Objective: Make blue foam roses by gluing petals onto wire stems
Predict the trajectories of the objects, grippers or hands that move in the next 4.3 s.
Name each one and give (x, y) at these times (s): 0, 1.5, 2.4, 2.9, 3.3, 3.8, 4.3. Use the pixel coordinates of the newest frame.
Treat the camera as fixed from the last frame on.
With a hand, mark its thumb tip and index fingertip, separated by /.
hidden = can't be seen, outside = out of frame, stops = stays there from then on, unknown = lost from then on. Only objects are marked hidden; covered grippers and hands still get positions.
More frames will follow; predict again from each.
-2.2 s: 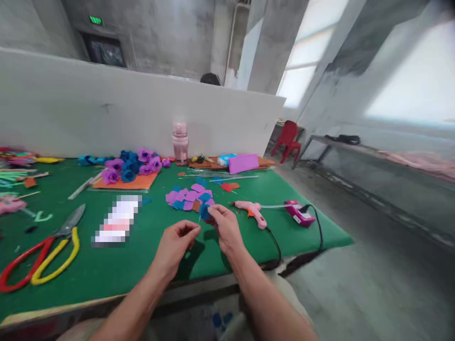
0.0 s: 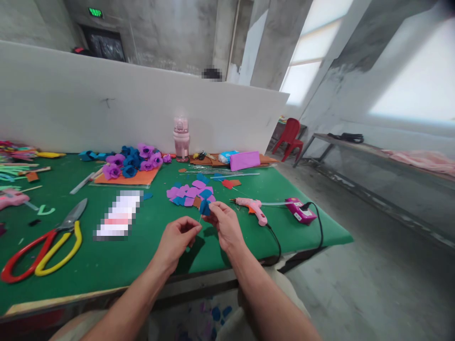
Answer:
wire stem with blue foam bud: (203, 211) (202, 212) (199, 209) (197, 205) (189, 211) stops
left hand: (204, 226)/(200, 229) (206, 227)/(201, 232) (203, 225)/(199, 228) (192, 217)/(192, 215) (190, 215)/(193, 214) (190, 216)/(192, 216) (190, 218)/(188, 217)
right hand: (209, 204)/(210, 208) (207, 206)/(204, 205) (203, 208)/(198, 206) (197, 216)/(199, 205) (190, 223)/(192, 209) stops

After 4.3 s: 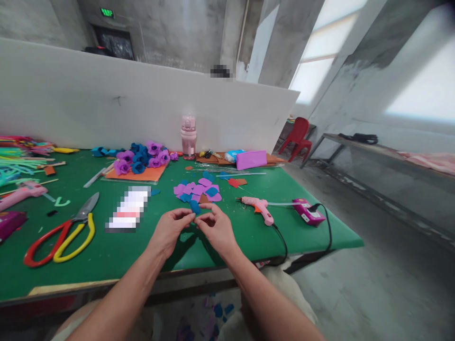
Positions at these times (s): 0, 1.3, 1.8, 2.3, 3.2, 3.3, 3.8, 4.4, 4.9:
wire stem with blue foam bud: (195, 209) (192, 209) (190, 210) (190, 208) (181, 210) (183, 209) (186, 207) stops
left hand: (197, 214)/(195, 214) (195, 213)/(194, 215) (195, 213)/(192, 217) (191, 209)/(190, 210) (190, 211)/(185, 216) (187, 209)/(188, 213) (191, 208)/(190, 219) (186, 207)/(187, 218) (186, 206)/(190, 216)
right hand: (197, 221)/(198, 208) (193, 222)/(196, 212) (194, 221)/(194, 211) (194, 220)/(196, 220) (186, 228)/(189, 229) (188, 225)/(189, 227) stops

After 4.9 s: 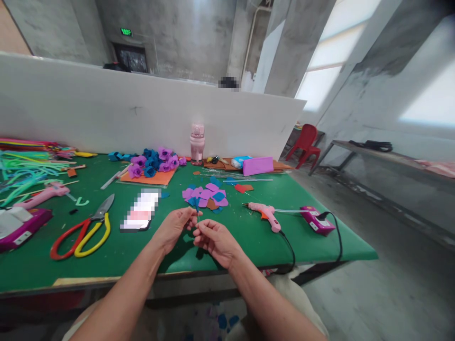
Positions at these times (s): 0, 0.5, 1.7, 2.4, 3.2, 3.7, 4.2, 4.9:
wire stem with blue foam bud: (197, 209) (196, 211) (195, 212) (200, 212) (215, 214) (217, 212) (229, 208) (245, 201)
left hand: (196, 209)/(199, 218) (202, 213)/(195, 220) (201, 212)/(197, 220) (203, 216)/(203, 220) (212, 226)/(212, 229) (214, 226)/(215, 229) (217, 231)/(218, 235) (203, 297)/(201, 301)
right hand: (199, 225)/(199, 229) (198, 226)/(197, 230) (198, 226)/(196, 230) (204, 218)/(202, 217) (213, 212)/(213, 216) (216, 212)/(215, 216) (228, 206)/(228, 210) (244, 201)/(243, 205)

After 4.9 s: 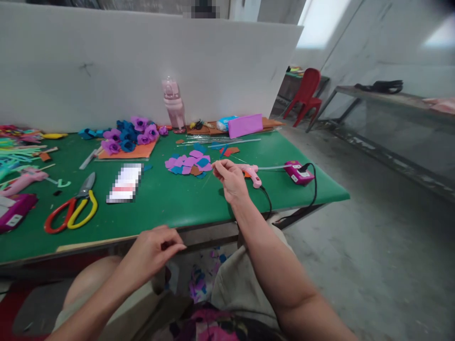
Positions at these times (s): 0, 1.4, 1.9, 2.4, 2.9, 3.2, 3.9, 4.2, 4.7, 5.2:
wire stem with blue foam bud: (217, 162) (214, 165) (208, 164) (191, 172) (182, 180) (168, 177) (157, 169) (163, 172) (167, 172) (153, 171)
right hand: (215, 162)/(216, 167) (212, 165)/(214, 171) (204, 168)/(205, 174) (187, 177)/(189, 182) (181, 185)/(182, 195) (175, 193)/(177, 199) (175, 207)/(176, 206) (192, 183)/(194, 186) (211, 134)/(211, 137) (182, 161)/(179, 164)

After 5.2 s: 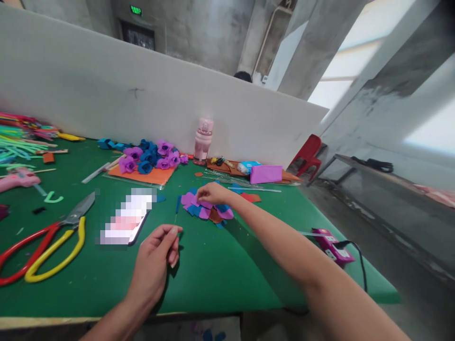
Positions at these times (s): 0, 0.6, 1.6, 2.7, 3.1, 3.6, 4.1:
blue foam petal: hidden hidden hidden (202, 223) (202, 223) (201, 243) (203, 244)
right hand: (203, 199)/(199, 200) (194, 208)/(189, 208) (196, 186)/(195, 186) (206, 222)/(211, 221) (211, 220)/(211, 220) (209, 239)/(208, 240) (216, 198)/(216, 201)

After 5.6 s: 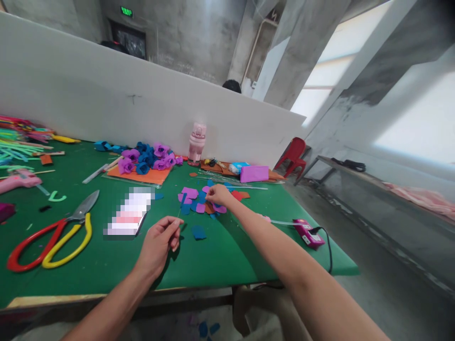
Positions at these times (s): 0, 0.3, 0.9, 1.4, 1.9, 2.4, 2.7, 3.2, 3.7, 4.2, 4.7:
right hand: (208, 198)/(209, 198) (209, 200)/(207, 200) (213, 194)/(214, 192) (221, 198)/(222, 198) (223, 200)/(223, 200) (223, 200)/(225, 202) (225, 197)/(227, 198) (224, 199)/(224, 199) (224, 199)/(223, 200) (220, 202)/(216, 199) (216, 207)/(213, 201)

